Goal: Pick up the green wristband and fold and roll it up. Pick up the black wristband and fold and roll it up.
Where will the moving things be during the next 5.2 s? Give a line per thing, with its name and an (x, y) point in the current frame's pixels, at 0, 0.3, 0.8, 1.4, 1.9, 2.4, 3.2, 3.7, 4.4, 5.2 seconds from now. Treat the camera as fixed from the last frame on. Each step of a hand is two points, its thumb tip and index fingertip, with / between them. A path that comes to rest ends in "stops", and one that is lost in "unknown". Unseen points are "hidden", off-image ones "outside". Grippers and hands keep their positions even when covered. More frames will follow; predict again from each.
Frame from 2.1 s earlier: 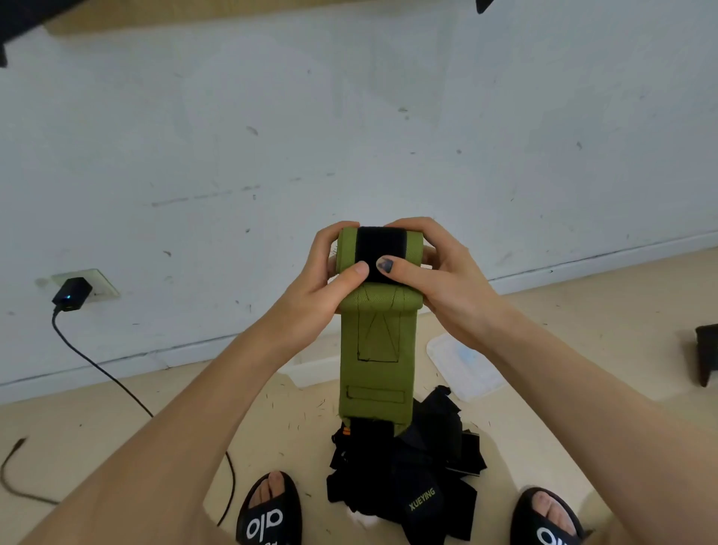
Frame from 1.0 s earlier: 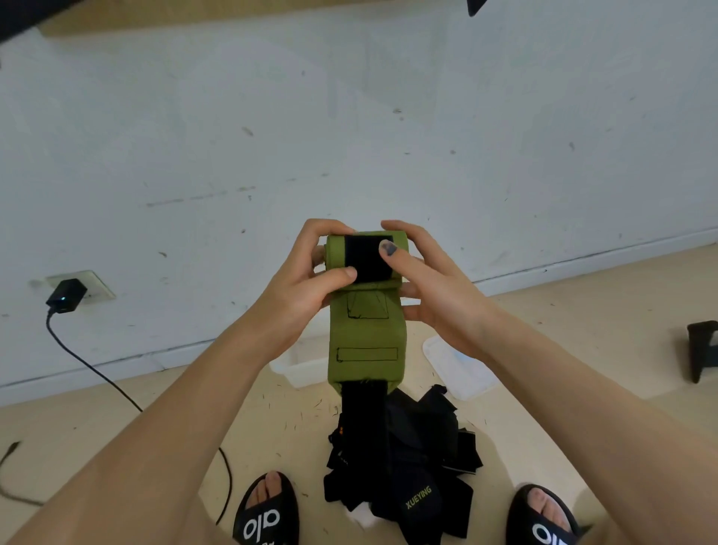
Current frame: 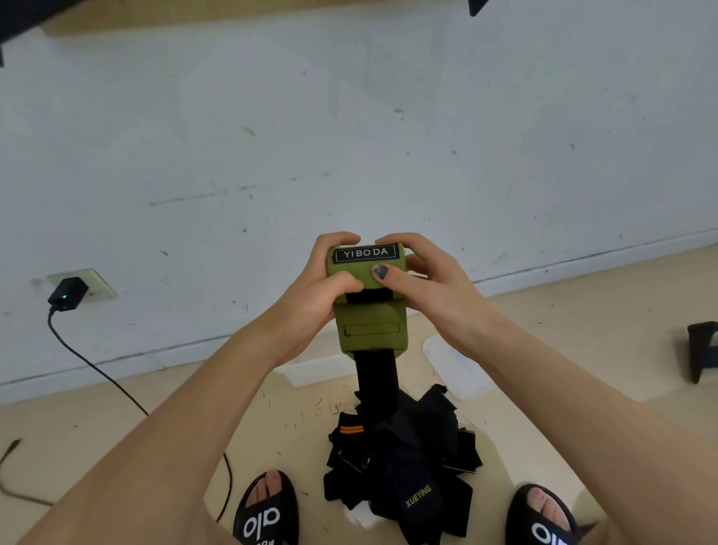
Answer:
green wristband: (368, 292) (369, 296) (349, 279) (362, 278) (405, 292) (469, 331) (497, 398) (506, 429) (508, 435) (508, 435)
black wristband with yellow lettering: (413, 427) (413, 427) (413, 427) (413, 427) (413, 427) (413, 427) (444, 411) (439, 415) (419, 403) (398, 410)
left hand: (359, 278)/(363, 239) (360, 259)/(363, 248) (344, 271)/(333, 244) (360, 285)/(365, 262) (390, 260)/(400, 271) (463, 283)/(468, 287) (454, 415)/(441, 385) (430, 422)/(426, 416) (420, 374)/(407, 370) (360, 379)/(344, 396)
right hand: (377, 268)/(377, 247) (378, 285)/(376, 247) (370, 321)/(385, 285) (407, 299)/(377, 266) (409, 250)/(403, 258) (482, 277)/(488, 305) (506, 376)/(499, 391) (525, 412)/(536, 416) (430, 367)/(435, 371) (447, 378)/(467, 389)

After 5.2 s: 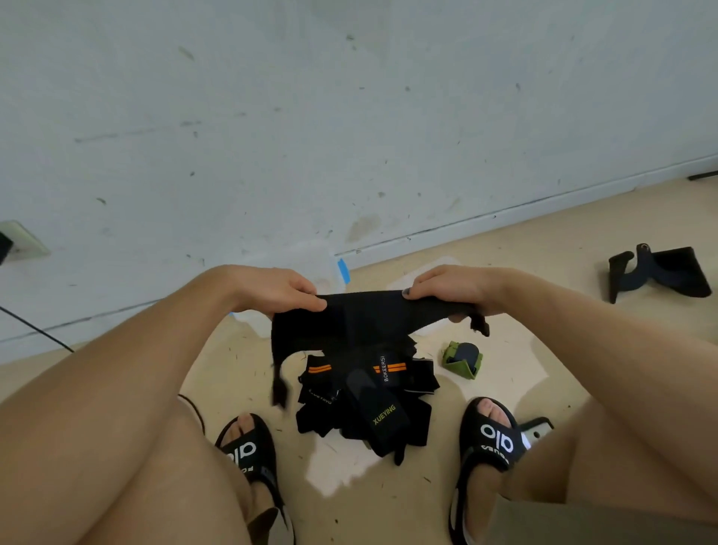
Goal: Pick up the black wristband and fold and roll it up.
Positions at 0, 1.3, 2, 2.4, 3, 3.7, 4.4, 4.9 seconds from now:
black wristband with yellow lettering: (361, 318) (284, 316) (269, 320) (266, 313) (260, 298) (293, 237) (334, 190) (329, 161)
black wristband with yellow lettering: (379, 411) (372, 398) (366, 395) (366, 389) (382, 331) (364, 255) (370, 219) (375, 203)
left hand: (325, 303)/(310, 320) (301, 301)/(301, 266) (295, 302)/(303, 287) (296, 293)/(303, 277) (291, 269)/(301, 248) (327, 227)/(333, 215) (324, 176)/(329, 176) (322, 173)/(332, 151)
right hand: (406, 297)/(424, 304) (362, 400)/(378, 369) (357, 402)/(375, 379) (359, 385)/(355, 378) (362, 298)/(346, 289) (348, 212)/(328, 218) (360, 175)/(345, 184) (372, 163)/(359, 170)

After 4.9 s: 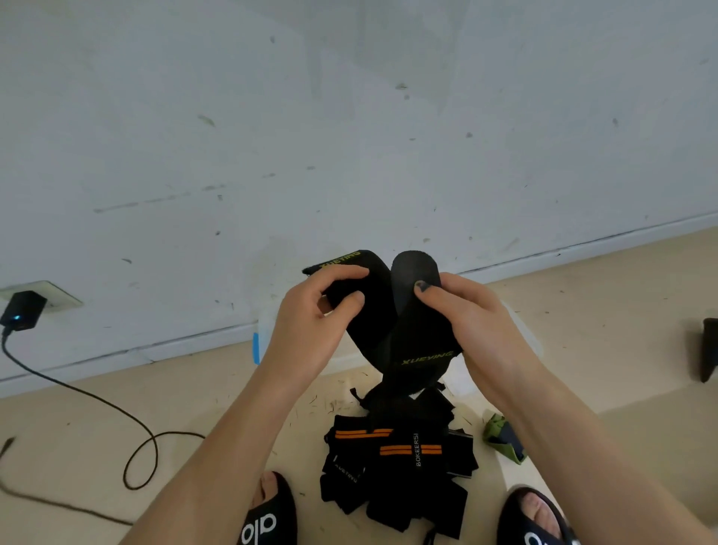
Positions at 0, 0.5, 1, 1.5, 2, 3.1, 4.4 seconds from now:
black wristband with yellow lettering: (365, 301) (361, 303) (364, 309) (375, 321) stops
black wristband with yellow lettering: (421, 337) (403, 360) (399, 356) (389, 350) (378, 345) (382, 340) (378, 337)
left hand: (356, 293)/(370, 267) (351, 290)/(376, 282) (366, 286)/(378, 274) (357, 282)/(373, 264) (354, 274)/(363, 257) (362, 262)/(348, 237) (361, 296)/(374, 292)
right hand: (420, 288)/(403, 296) (387, 310)/(374, 327) (388, 305)/(376, 321) (375, 298)/(392, 331) (383, 308)/(395, 329) (389, 275)/(371, 286) (386, 284)/(378, 286)

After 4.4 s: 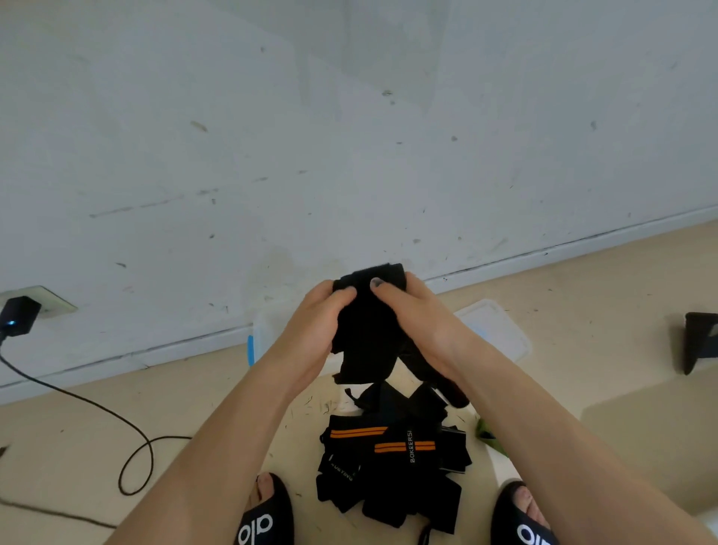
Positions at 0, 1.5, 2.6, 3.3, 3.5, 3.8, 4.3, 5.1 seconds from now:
left hand: (351, 292)/(364, 289) (353, 284)/(364, 284) (333, 277)/(365, 276) (344, 273)/(372, 270) (355, 277)/(380, 270) (358, 281)/(384, 269) (361, 261)/(365, 265) (362, 280)/(372, 278)
right hand: (375, 281)/(367, 283) (423, 263)/(395, 261) (384, 298)/(383, 285) (377, 296)/(392, 278) (398, 274)/(395, 276) (406, 273)/(394, 272) (388, 282)/(377, 270) (392, 273)/(381, 268)

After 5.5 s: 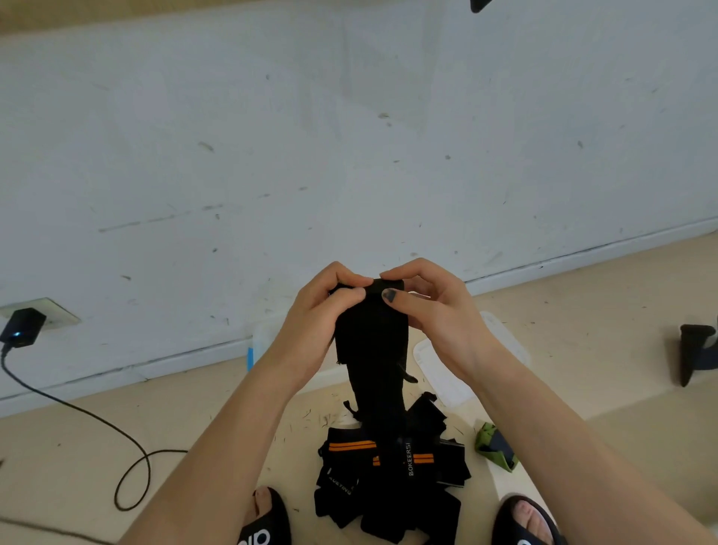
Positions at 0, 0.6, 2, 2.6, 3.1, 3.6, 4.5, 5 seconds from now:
black wristband with yellow lettering: (374, 335) (374, 335) (381, 326) (375, 328) (373, 322) (368, 318) (387, 324) (388, 324)
black wristband with yellow lettering: (375, 346) (374, 346) (382, 337) (374, 339) (373, 333) (369, 329) (390, 335) (390, 335)
left hand: (364, 289)/(373, 290) (369, 296)/(373, 278) (364, 294)/(372, 277) (358, 291)/(372, 281) (356, 286)/(366, 273) (348, 281)/(364, 270) (367, 295)/(389, 287) (370, 298)/(369, 261)
right hand: (388, 297)/(383, 284) (391, 295)/(382, 285) (389, 290)/(380, 281) (391, 283)/(380, 278) (397, 291)/(390, 267) (383, 320)/(402, 319) (387, 298)/(399, 256) (393, 287)/(390, 275)

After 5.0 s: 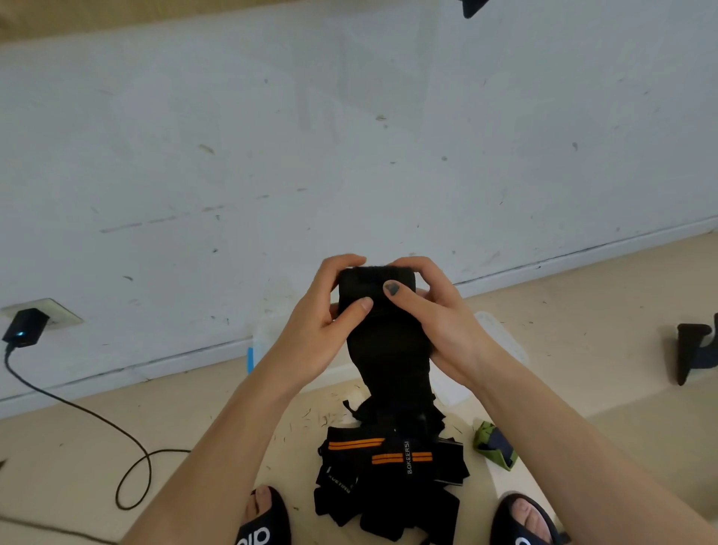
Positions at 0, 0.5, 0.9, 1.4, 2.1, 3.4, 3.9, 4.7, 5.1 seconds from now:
black wristband with yellow lettering: (384, 320) (378, 321) (377, 321) (370, 321) (368, 315) (377, 323) (375, 322) (370, 317) (366, 314)
black wristband with yellow lettering: (386, 331) (380, 332) (376, 332) (369, 332) (368, 326) (376, 335) (375, 333) (368, 326) (366, 323)
left hand: (366, 295)/(365, 259) (369, 307)/(364, 271) (369, 306)/(367, 280) (362, 291)/(366, 275) (352, 289)/(356, 264) (368, 302)/(372, 278) (362, 289)/(369, 272) (356, 301)/(360, 276) (354, 287)/(358, 270)
right hand: (389, 285)/(386, 273) (384, 296)/(386, 273) (388, 287)/(382, 275) (383, 303)/(382, 272) (392, 285)/(391, 253) (386, 275)/(377, 283) (383, 280)/(375, 276) (380, 287)/(373, 283) (375, 305)/(379, 272)

